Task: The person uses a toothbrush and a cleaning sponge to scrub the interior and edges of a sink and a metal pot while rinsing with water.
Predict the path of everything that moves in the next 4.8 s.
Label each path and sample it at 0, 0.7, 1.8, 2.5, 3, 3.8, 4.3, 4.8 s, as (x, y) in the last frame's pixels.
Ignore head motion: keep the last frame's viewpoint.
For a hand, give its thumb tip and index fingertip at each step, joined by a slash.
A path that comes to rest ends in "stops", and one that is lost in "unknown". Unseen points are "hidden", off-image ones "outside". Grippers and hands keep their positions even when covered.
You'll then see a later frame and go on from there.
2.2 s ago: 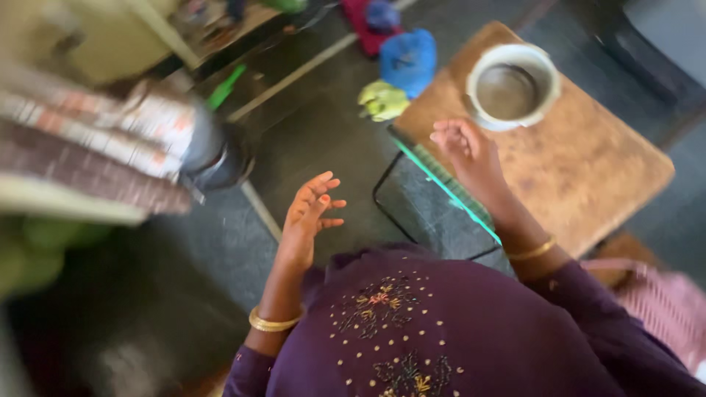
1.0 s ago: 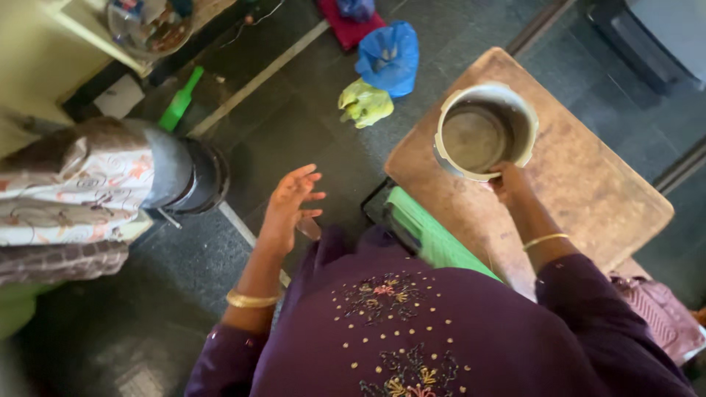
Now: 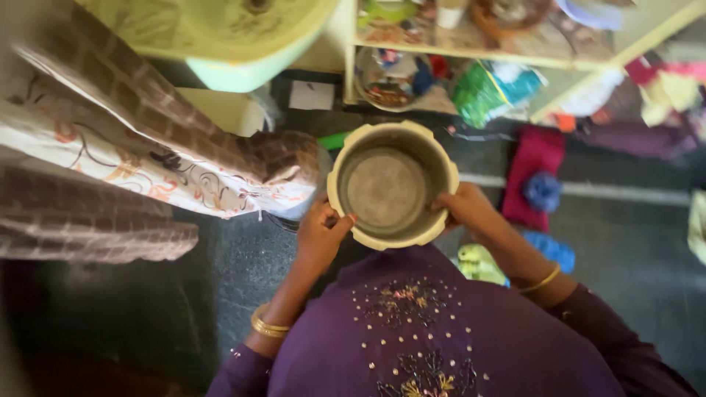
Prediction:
metal pressure cooker pot: (392, 185) (323, 68) outside outside outside outside outside outside
yellow and white toothbrush: hidden outside outside outside outside outside outside (250, 64)
left hand: (355, 215)/(342, 217) (260, 118)/(259, 113) (224, 33)/(166, 7) (246, 88)/(207, 70) (241, 93)/(204, 76) (243, 89)/(208, 71) stops
right hand: (437, 202)/(434, 207) (375, 93)/(372, 82) (307, 1)/outside outside outside outside outside (270, 36)/(278, 46)

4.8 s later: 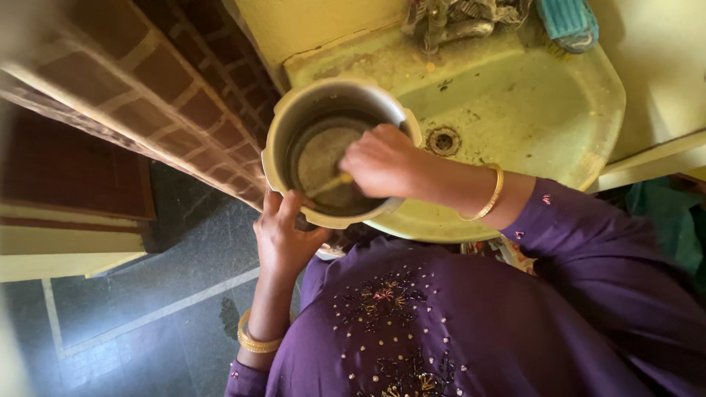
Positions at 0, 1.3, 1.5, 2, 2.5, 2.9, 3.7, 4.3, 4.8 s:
yellow and white toothbrush: (341, 180) (574, 28) (570, 10) (583, 46) (494, 61) (356, 113) (388, 40) (376, 65) (391, 55)
right hand: (366, 160)/(370, 167) (582, 55)/(581, 23) (572, 39)/(574, 5) (581, 84)/(587, 48) (507, 79)/(500, 57) (375, 127)/(365, 124) (433, 51)/(418, 37) (402, 65)/(394, 44) (324, 183)/(337, 183)

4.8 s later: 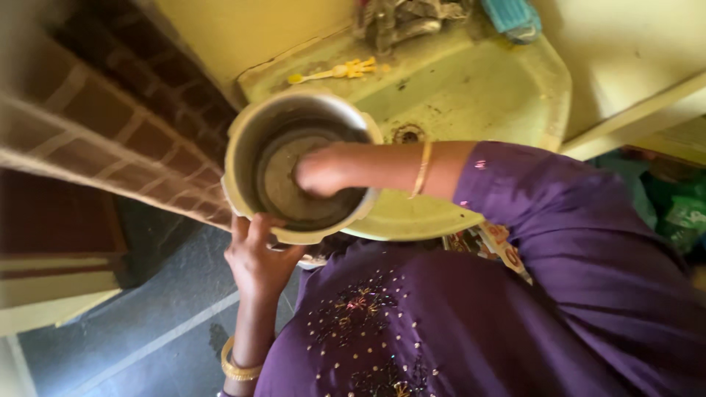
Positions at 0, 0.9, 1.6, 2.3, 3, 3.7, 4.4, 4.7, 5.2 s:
metal pressure cooker pot: (302, 167) (299, 165) (302, 164) (301, 159) (303, 160) (283, 161) (272, 160) (285, 160) (280, 160)
left hand: (306, 230)/(273, 220) (305, 230)/(271, 219) (307, 227)/(275, 219) (307, 227)/(277, 216) (308, 226)/(277, 217) (294, 223)/(265, 221) stops
right hand: (292, 201)/(305, 199) (515, 73)/(525, 75) (426, 57)/(420, 67) (291, 172)/(304, 184) (486, 68)/(500, 69) (277, 145)/(288, 161) (335, 97)/(331, 107) (280, 180)/(297, 183) (452, 169)/(474, 173)

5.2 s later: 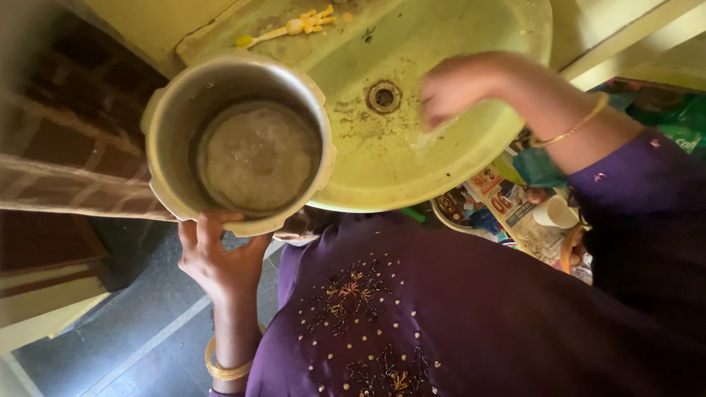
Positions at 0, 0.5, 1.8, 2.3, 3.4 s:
right hand: (429, 126)/(453, 127) (300, 92)/(298, 99) (245, 153)/(259, 146) (388, 60)/(420, 50) (237, 178)/(260, 177)

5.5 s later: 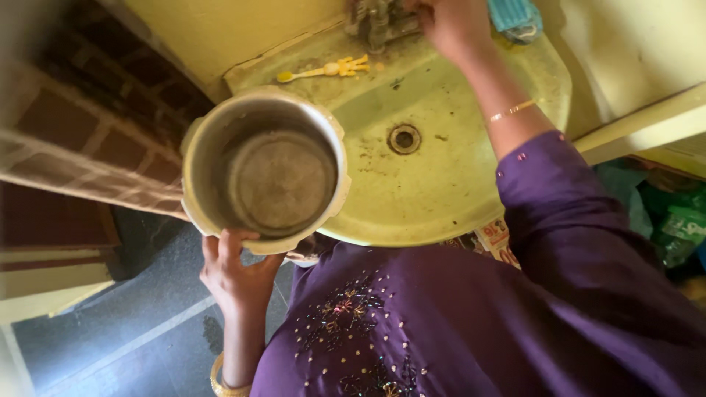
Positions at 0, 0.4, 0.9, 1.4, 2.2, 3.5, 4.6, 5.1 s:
metal pressure cooker pot: (266, 171) (266, 169) (263, 169) (263, 171) (260, 175) (290, 169) (298, 177) (297, 177)
yellow and white toothbrush: (325, 71) (323, 71) (460, 3) (542, 26) outside (340, 162) (534, 46) (537, 43)
left hand: (284, 236)/(248, 233) (285, 235)/(250, 234) (283, 238)/(247, 234) (285, 239)/(249, 235) (284, 244)/(247, 240) (302, 238)/(270, 231) (305, 245)/(271, 234) (305, 248)/(271, 233)
right hand: (424, 7)/(414, 5) (354, 58)/(337, 49) (455, 36)/(462, 2) (540, 47)/(550, 22) (519, 26)/outside (365, 169)/(349, 163) (534, 72)/(540, 44) (531, 69)/(542, 42)

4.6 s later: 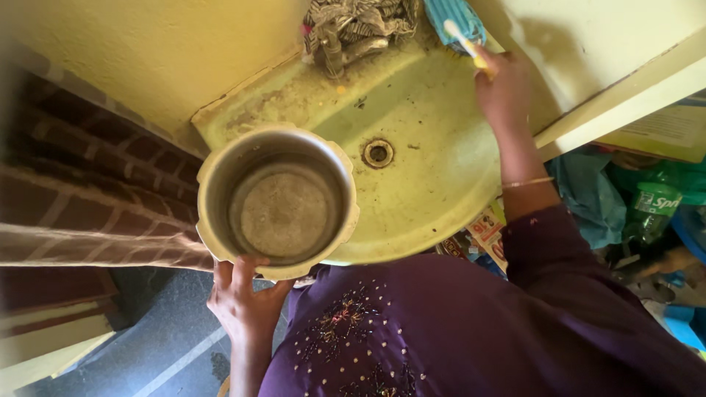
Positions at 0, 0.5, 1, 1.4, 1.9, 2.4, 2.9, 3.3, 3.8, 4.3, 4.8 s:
yellow and white toothbrush: (472, 51) (474, 48) (477, 50) (462, 18) (467, 26) (491, 45) (462, 3) (447, 97) (454, 167) (457, 158) (461, 145)
right hand: (481, 73)/(480, 48) (477, 71)/(481, 46) (477, 73)/(485, 47) (464, 32)/(468, 9) (470, 45)/(473, 21) (494, 60)/(498, 36) (465, 8)/outside (467, 103)/(457, 97) (466, 171)/(456, 164) (466, 161)/(466, 160) (472, 154)/(463, 151)

